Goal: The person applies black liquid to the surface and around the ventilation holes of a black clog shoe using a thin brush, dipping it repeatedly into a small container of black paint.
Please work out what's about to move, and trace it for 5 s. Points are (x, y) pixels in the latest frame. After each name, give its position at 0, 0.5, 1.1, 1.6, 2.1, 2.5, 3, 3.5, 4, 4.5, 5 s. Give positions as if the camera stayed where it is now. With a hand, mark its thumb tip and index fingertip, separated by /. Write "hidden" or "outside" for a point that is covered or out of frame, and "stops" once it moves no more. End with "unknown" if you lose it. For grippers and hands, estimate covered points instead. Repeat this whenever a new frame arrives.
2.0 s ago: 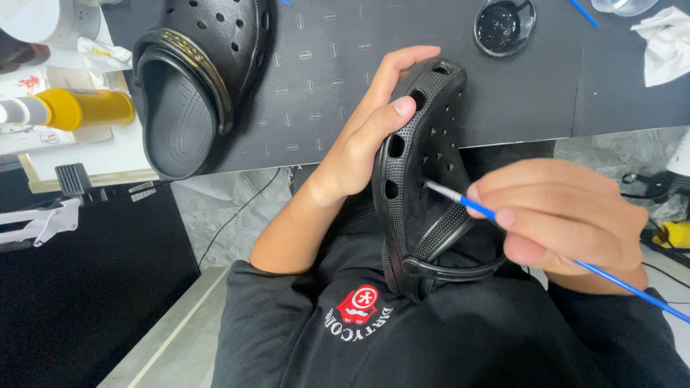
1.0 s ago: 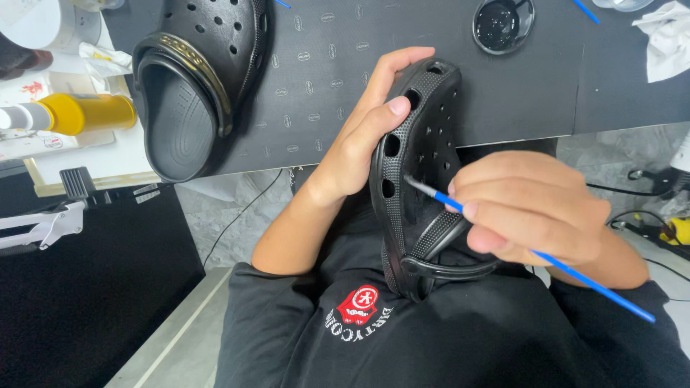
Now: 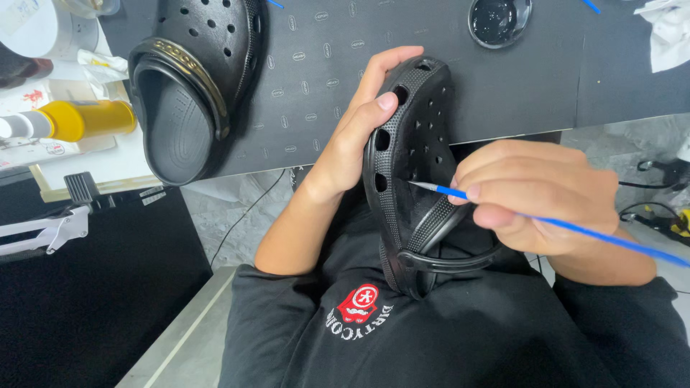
black clog with plain black strap: (413, 179) (411, 176) (415, 174) (415, 174) (413, 165) (410, 167) (417, 166) (394, 143) (397, 149) stops
thin blue paintbrush: (550, 221) (518, 288) (620, 228) (597, 222) (585, 218) (581, 194) (587, 176) (625, 22) (560, 42) (585, 36) (630, 18)
left hand: (392, 100)/(415, 57) (376, 102)/(415, 56) (355, 115)/(416, 51) (353, 114)/(412, 45) (359, 115)/(407, 44) (358, 124)/(403, 49) (364, 128)/(410, 49) (316, 90)/(369, 10) (331, 98)/(382, 24) (332, 100)/(383, 26) (335, 103)/(386, 30)
right hand: (471, 215)/(471, 187) (466, 287)/(475, 244) (616, 246)/(580, 202) (559, 231)/(550, 190) (529, 221)/(514, 192) (550, 183)/(520, 177) (548, 167)/(521, 159) (587, 7)/(580, 14) (529, 30)/(535, 28) (547, 23)/(548, 27) (594, 8)/(578, 18)

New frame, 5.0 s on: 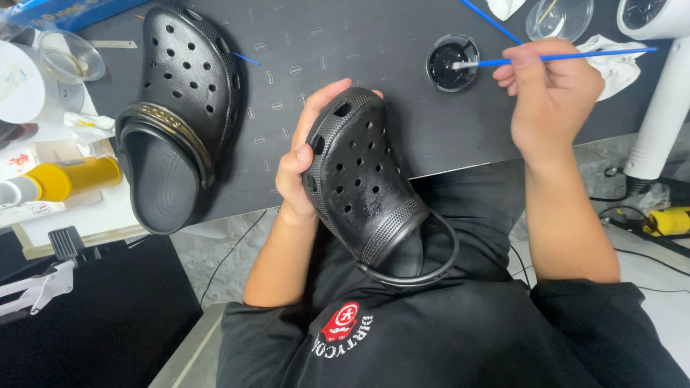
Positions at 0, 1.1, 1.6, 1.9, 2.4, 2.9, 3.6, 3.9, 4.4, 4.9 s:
black clog with plain black strap: (369, 186) (350, 191) (349, 188) (353, 189) (353, 187) (354, 191) (357, 196) (360, 194) (355, 182) (362, 183)
thin blue paintbrush: (553, 57) (473, 304) (472, 303) (460, 300) (491, 277) (482, 289) (478, 307) (490, 294) (454, 309) (502, 291)
left hand: (305, 148)/(348, 83) (274, 221)/(271, 110) (278, 228)/(267, 116) (283, 230)/(269, 118) (285, 234)/(267, 122) (291, 242)/(265, 135) (294, 250)/(271, 146) (300, 251)/(275, 149) (291, 215)/(274, 104) (303, 169)/(310, 86)
right hand: (523, 51)/(513, 59) (426, 294)/(439, 257) (440, 309)/(448, 267) (435, 303)/(445, 268) (435, 285)/(450, 248) (445, 284)/(458, 250) (449, 314)/(458, 273) (451, 291)/(464, 257) (417, 306)/(433, 275) (437, 276)/(449, 248)

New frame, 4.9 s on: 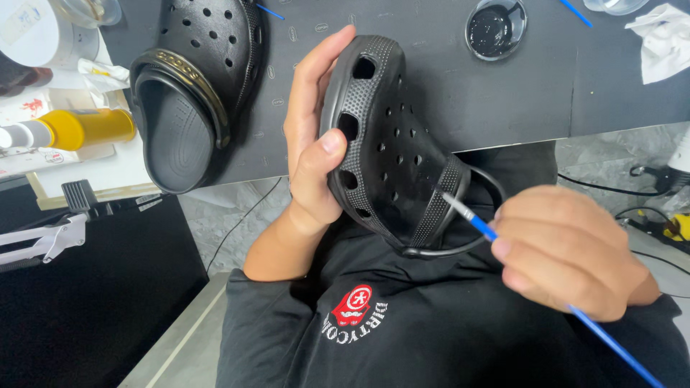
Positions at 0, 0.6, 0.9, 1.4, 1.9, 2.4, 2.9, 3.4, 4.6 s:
black clog with plain black strap: (399, 158) (401, 174) stops
thin blue paintbrush: (552, 291) (519, 292) (546, 279) (539, 275) (512, 292) (520, 298) (542, 231) (525, 281) (535, 278)
left hand: (338, 137)/(346, 41) (354, 127)/(384, 57) (355, 128)/(387, 60) (361, 133)/(392, 64) (360, 136)/(394, 67) (361, 132)/(391, 66) (360, 130)/(390, 61) (362, 133)/(390, 63) (369, 126)/(393, 62)
right hand: (476, 267)/(493, 239) (467, 282)/(478, 249) (484, 256)/(498, 230) (479, 253)/(492, 226) (467, 283)/(480, 249) (453, 312)/(454, 260) (503, 238)/(513, 205) (456, 278)/(473, 234) (469, 280)/(481, 235)

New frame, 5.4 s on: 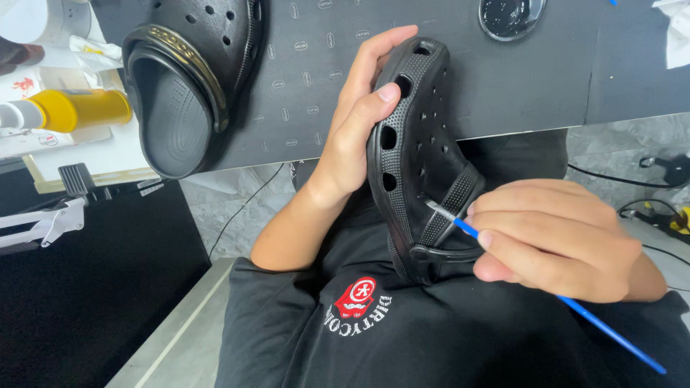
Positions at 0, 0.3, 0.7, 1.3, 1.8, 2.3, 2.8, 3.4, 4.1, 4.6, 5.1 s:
thin blue paintbrush: (544, 286) (558, 263) (561, 268) (552, 240) (540, 256) (536, 264) (532, 290) (542, 319) (546, 273) (534, 302) (553, 312)
left hand: (390, 95)/(409, 40) (395, 100)/(411, 43) (396, 110)/(418, 45) (394, 117)/(418, 48) (396, 115)/(420, 48) (395, 113)/(419, 49) (392, 111)/(418, 48) (394, 106)/(415, 48) (395, 93)/(412, 44) stops
right hand: (471, 278)/(490, 237) (482, 263)/(498, 220) (490, 272)/(505, 222) (472, 229)/(490, 185) (467, 247)/(485, 202) (471, 261)/(487, 218) (463, 286)/(481, 240) (469, 313)/(484, 263) (462, 257)/(481, 223) (467, 295)/(485, 252) (479, 302)/(496, 257)

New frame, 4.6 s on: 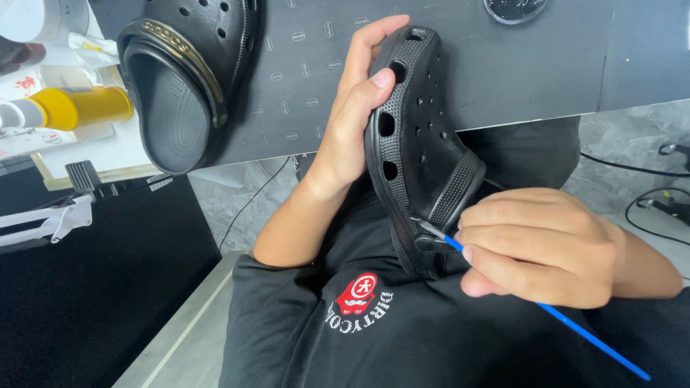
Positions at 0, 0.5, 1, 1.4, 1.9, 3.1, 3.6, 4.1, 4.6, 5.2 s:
thin blue paintbrush: (530, 299) (550, 309) (559, 248) (552, 260) (557, 240) (552, 252) (557, 237) (567, 259) (572, 253) (577, 245)
left hand: (384, 80)/(403, 30) (384, 79)/(400, 31) (389, 79)/(402, 31) (393, 79)/(401, 32) (403, 77)/(398, 32) (404, 77)/(400, 32) (402, 77)/(400, 32) (399, 78)/(400, 31) (395, 77)/(398, 32) (375, 93)/(408, 36)
right hand: (461, 291)/(480, 247) (474, 298)/(492, 252) (479, 254)/(493, 223) (482, 265)/(484, 218) (490, 237)/(495, 207) (466, 241)/(486, 215) (480, 213)/(494, 199) (484, 228)/(503, 219) (474, 227)/(501, 216) (502, 241)/(509, 201)

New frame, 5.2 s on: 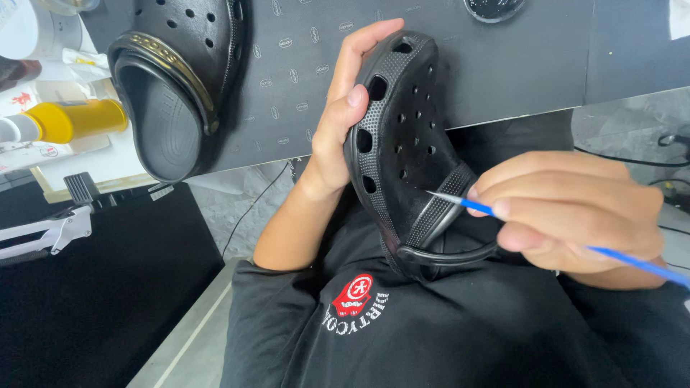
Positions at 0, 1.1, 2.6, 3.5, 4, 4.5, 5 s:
black clog with plain black strap: (410, 160) (403, 154) (404, 167) (410, 169) (409, 170) (417, 171) (414, 173)
thin blue paintbrush: (563, 238) (567, 201) outside (538, 193) (541, 179) (528, 204) (516, 203)
left hand: (361, 94)/(393, 37) (349, 78)/(392, 26) (339, 62)/(411, 21) (366, 95)/(416, 42) (366, 99)/(414, 44) (381, 91)/(415, 45) (383, 92)/(412, 47)
right hand: (490, 236)/(496, 197) (502, 195)/(502, 164) outside (538, 195)/(510, 185) (542, 188)/(510, 182) (501, 210)/(485, 204) (475, 219)/(472, 214)

